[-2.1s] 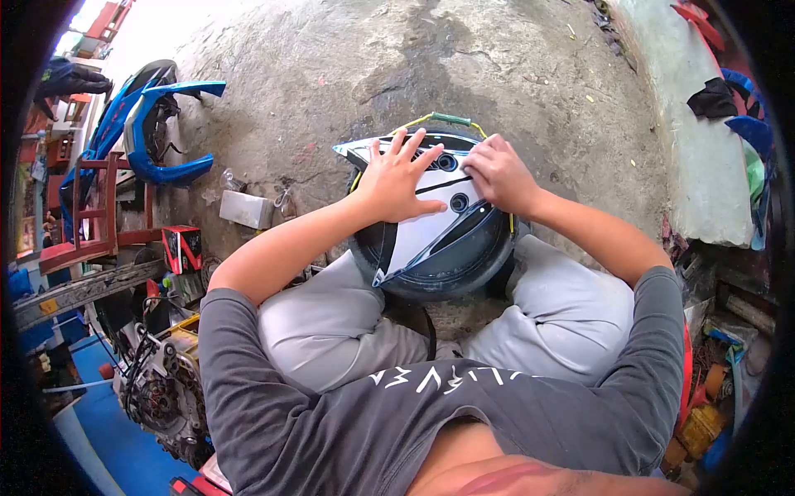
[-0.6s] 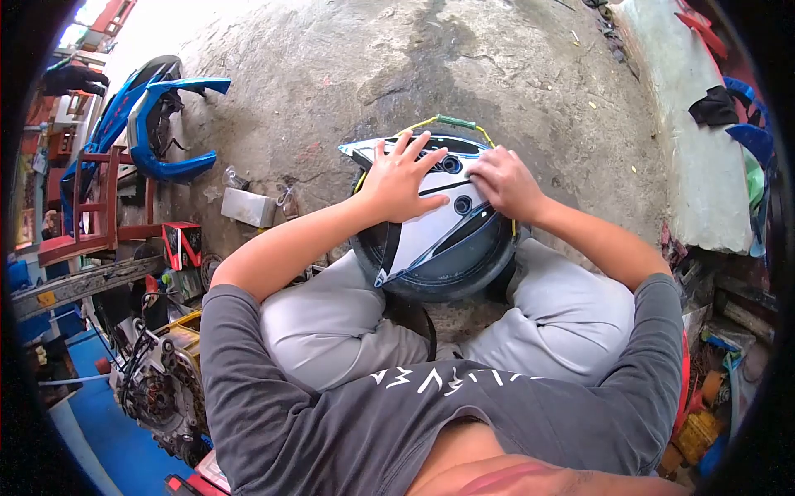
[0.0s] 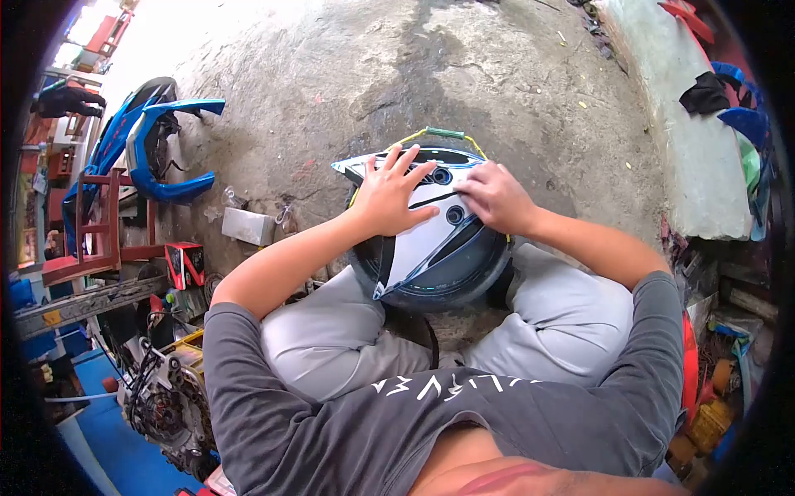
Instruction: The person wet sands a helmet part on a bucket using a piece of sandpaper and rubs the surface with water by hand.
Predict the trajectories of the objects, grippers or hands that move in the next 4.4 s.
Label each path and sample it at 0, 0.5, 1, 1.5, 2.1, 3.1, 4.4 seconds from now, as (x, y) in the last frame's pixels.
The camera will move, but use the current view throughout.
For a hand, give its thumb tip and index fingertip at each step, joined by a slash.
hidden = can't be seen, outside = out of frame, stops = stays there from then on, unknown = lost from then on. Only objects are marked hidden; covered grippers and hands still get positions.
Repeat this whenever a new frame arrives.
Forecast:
small piece of sandpaper: (458, 190) (474, 182) (465, 183) (460, 190) (462, 196) (468, 188) (469, 188)
right hand: (469, 196)/(461, 186) (478, 194)/(473, 178) (473, 191)/(467, 183) (473, 199)/(461, 190) (478, 205)/(466, 197) (477, 198)/(471, 189) (482, 197)/(477, 191)

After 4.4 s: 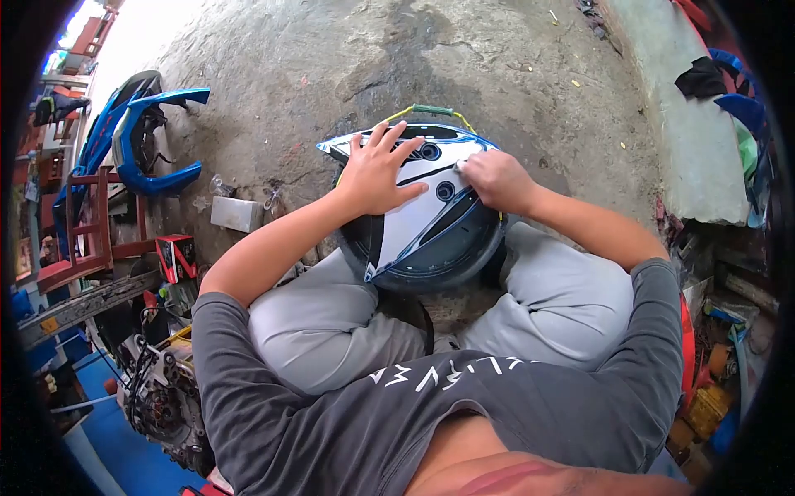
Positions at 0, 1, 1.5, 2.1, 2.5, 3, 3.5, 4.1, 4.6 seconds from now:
small piece of sandpaper: (460, 165) (467, 152) (456, 161) (462, 149) (462, 150) (447, 173) (461, 154) (445, 172) (454, 156)
right hand: (473, 174)/(468, 167) (472, 163)/(468, 157) (465, 167)/(459, 162) (468, 159)/(464, 151) (467, 161)/(463, 153) (459, 187)/(450, 176) (468, 167)/(464, 155) (457, 183)/(450, 168) (465, 168)/(455, 155)

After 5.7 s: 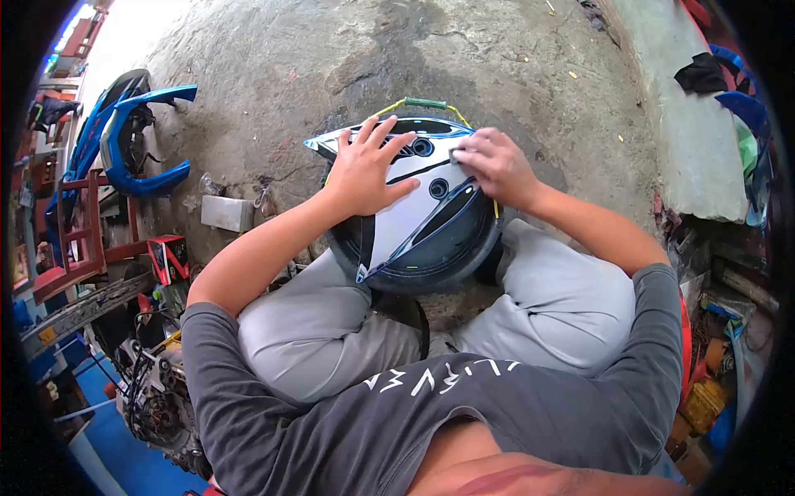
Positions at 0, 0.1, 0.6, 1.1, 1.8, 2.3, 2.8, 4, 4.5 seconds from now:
small piece of sandpaper: (455, 155) (458, 148) (450, 161) (465, 144) (470, 142) (453, 158) (455, 159) (453, 155) (458, 144)
right hand: (467, 168)/(458, 154) (467, 163)/(459, 149) (463, 174)/(455, 163) (475, 158)/(469, 144) (476, 154)/(474, 144) (461, 166)/(460, 158) (461, 172)/(460, 162) (458, 167)/(456, 159) (464, 155)/(463, 147)

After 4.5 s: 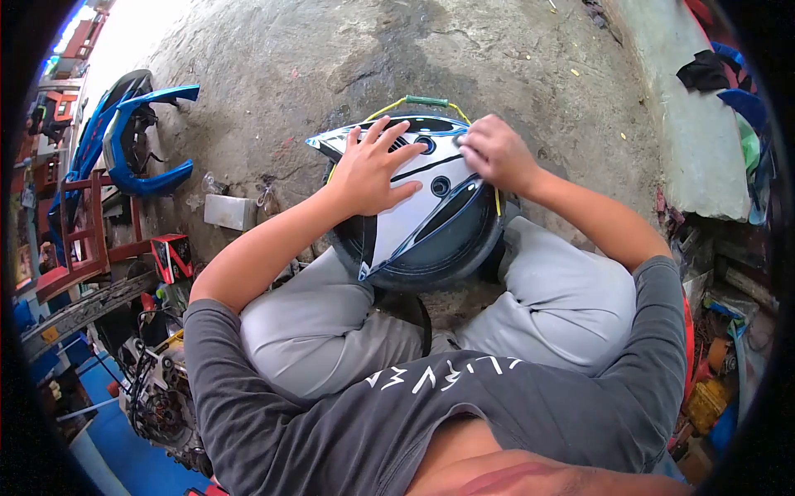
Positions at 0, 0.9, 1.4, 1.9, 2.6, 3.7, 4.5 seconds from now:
small piece of sandpaper: (460, 141) (475, 137) (467, 149) (446, 157) (459, 157) (472, 136) (463, 133)
right hand: (465, 153)/(464, 145) (479, 153)/(477, 143) (473, 163)/(473, 155) (458, 170)/(452, 160) (469, 166)/(466, 157) (473, 147)/(477, 141) (462, 151)/(464, 142)

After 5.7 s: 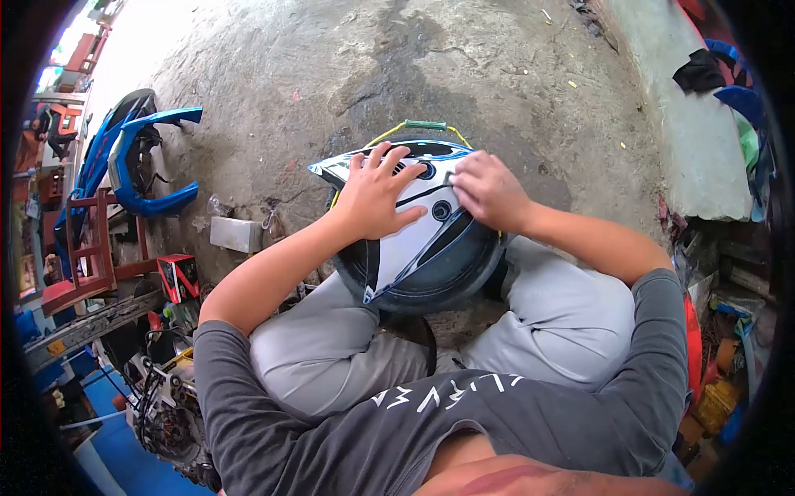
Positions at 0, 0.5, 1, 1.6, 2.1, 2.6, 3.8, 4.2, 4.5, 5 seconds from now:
small piece of sandpaper: (450, 180) (456, 164) (445, 183) (461, 157) (452, 177) (457, 170) (459, 167) (457, 170) (453, 173) (449, 177)
right hand: (457, 192)/(455, 182) (462, 175)/(460, 164) (455, 195)/(450, 186) (468, 173)/(461, 163) (460, 187)/(458, 179) (465, 182)/(462, 173) (467, 181)/(461, 171) (467, 181)/(458, 172) (464, 184)/(456, 176) (460, 188)/(452, 178)

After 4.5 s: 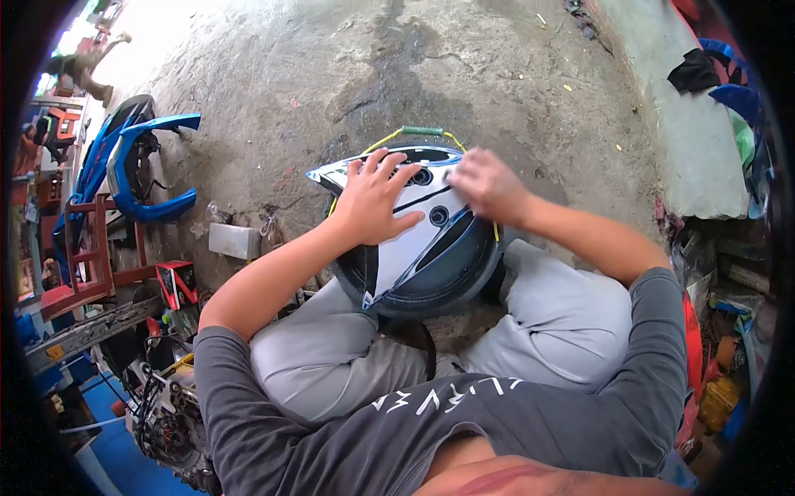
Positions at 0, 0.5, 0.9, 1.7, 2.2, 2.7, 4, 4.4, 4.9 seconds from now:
white, black and blue helmet visor: (411, 202) (410, 203) (410, 203) (410, 204) (410, 204) (410, 204) (414, 220) (416, 228) (427, 226)
small piece of sandpaper: (450, 179) (446, 183) (450, 179) (456, 168) (442, 187) (459, 155) (514, 123) (544, 191) (492, 171)
right hand: (461, 190)/(453, 182) (457, 193)/(449, 183) (460, 192)/(453, 180) (459, 179)/(459, 177) (448, 198)/(452, 193) (460, 161)/(461, 160) (520, 124)/(523, 120) (549, 196)/(556, 191) (491, 175)/(500, 169)

